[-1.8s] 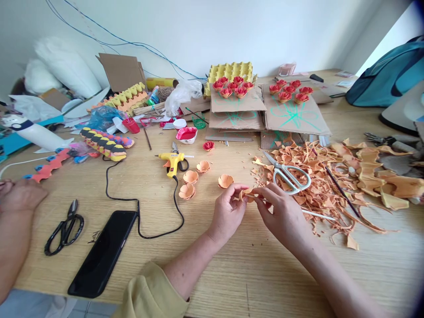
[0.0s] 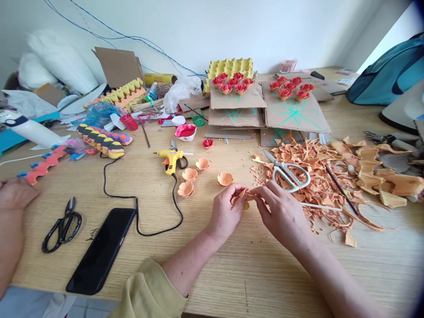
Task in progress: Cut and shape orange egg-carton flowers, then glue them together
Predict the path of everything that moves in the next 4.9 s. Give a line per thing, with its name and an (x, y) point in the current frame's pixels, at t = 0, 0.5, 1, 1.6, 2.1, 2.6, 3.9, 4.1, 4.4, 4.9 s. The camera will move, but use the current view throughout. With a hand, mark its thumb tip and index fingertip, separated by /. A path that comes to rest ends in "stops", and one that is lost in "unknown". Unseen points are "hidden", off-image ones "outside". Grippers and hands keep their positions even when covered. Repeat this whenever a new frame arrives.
thin white stick: (304, 204) (304, 200) (305, 201) (305, 201) (302, 203) (302, 203) (303, 202) (305, 201) (297, 195) (292, 195)
orange egg-carton flower: (243, 199) (243, 201) (245, 200) (245, 199) (245, 198) (244, 196) (244, 197) (245, 195) (243, 192) (229, 181)
left hand: (247, 194)/(248, 192) (250, 195)/(248, 199) (250, 195)/(250, 197) (250, 195)/(251, 197) (250, 194)/(249, 195) (250, 192)/(248, 194) (250, 193)/(247, 195) (248, 192)/(244, 193) (252, 194)/(240, 190) (233, 182)/(224, 175)
right hand: (256, 195)/(251, 196) (256, 197)/(253, 201) (257, 197)/(254, 200) (256, 196)/(253, 199) (254, 196)/(249, 195) (256, 195)/(249, 194) (256, 195)/(249, 196) (255, 193)/(249, 196) (250, 192)/(248, 196) (239, 198)/(240, 190)

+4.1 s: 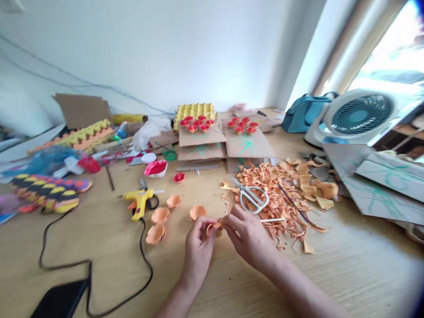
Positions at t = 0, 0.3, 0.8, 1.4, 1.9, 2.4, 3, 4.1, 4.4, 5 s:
thin white stick: (264, 222) (258, 216) (253, 218) (239, 220) (238, 204) (232, 205) (229, 202) (262, 217) (256, 221) (257, 223)
orange egg-carton flower: (214, 228) (213, 225) (198, 217) (196, 227) (195, 213) (191, 214) (205, 206) stops
orange egg-carton flower: (174, 201) (174, 201) (174, 201) (174, 201) (174, 201) (174, 201) (154, 213) (209, 221) (213, 229) (216, 226)
left hand: (217, 224)/(214, 225) (220, 225)/(211, 223) (201, 217)/(194, 211) (199, 222)/(197, 212) (189, 224)/(189, 207) (186, 226)/(186, 206) (159, 210)/(159, 199) (212, 230)/(215, 210) (218, 239)/(221, 223) (221, 239)/(221, 218)
right hand: (223, 224)/(219, 228) (219, 223)/(219, 228) (209, 233)/(210, 223) (206, 238)/(207, 241) (202, 212)/(203, 213) (198, 221)/(200, 219) (197, 216)/(197, 205) (225, 218)/(222, 211) (220, 226)/(222, 230) (220, 224)/(222, 225)

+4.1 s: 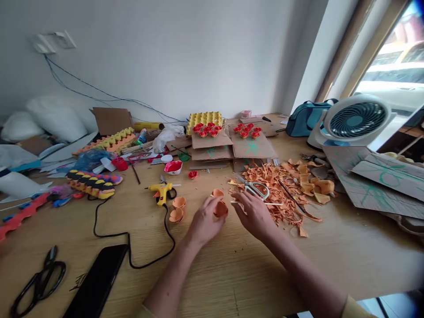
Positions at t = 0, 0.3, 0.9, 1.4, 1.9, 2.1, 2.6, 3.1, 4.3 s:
thin white stick: (264, 203) (260, 208) (261, 210) (260, 207) (271, 199) (267, 199) (264, 202) (273, 206) (267, 215)
orange egg-carton flower: (220, 209) (224, 216) (226, 215) (228, 214) (223, 209) (226, 210) (228, 212) (227, 211) (225, 215)
left hand: (223, 214)/(226, 198) (228, 222)/(230, 209) (230, 223)/(230, 205) (230, 223)/(230, 205) (223, 214)/(225, 200) (222, 214)/(226, 204) (229, 220)/(231, 203) (231, 216)/(229, 203) (226, 217)/(230, 209)
right hand: (234, 203)/(231, 199) (230, 211)/(231, 215) (230, 211)/(231, 212) (232, 206)/(233, 209) (241, 199)/(241, 205) (240, 206)/(240, 213) (237, 205)/(236, 209) (242, 203)/(238, 204) (234, 213)/(228, 213)

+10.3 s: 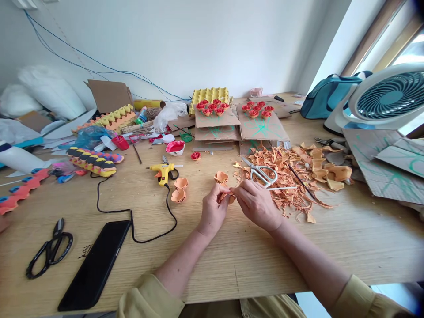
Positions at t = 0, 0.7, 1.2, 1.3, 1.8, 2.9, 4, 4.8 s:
thin white stick: (270, 189) (268, 191) (270, 189) (270, 189) (269, 191) (273, 198) (272, 194) (271, 196)

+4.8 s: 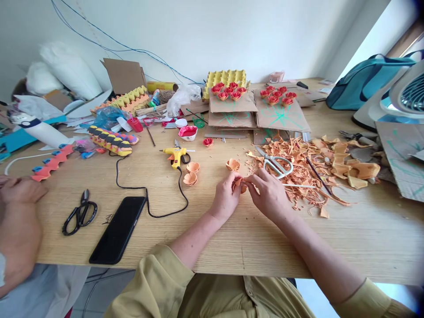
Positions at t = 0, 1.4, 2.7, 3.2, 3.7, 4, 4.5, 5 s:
thin white stick: (285, 185) (286, 185) (286, 186) (287, 182) (287, 182) (286, 183) (294, 186) (290, 191)

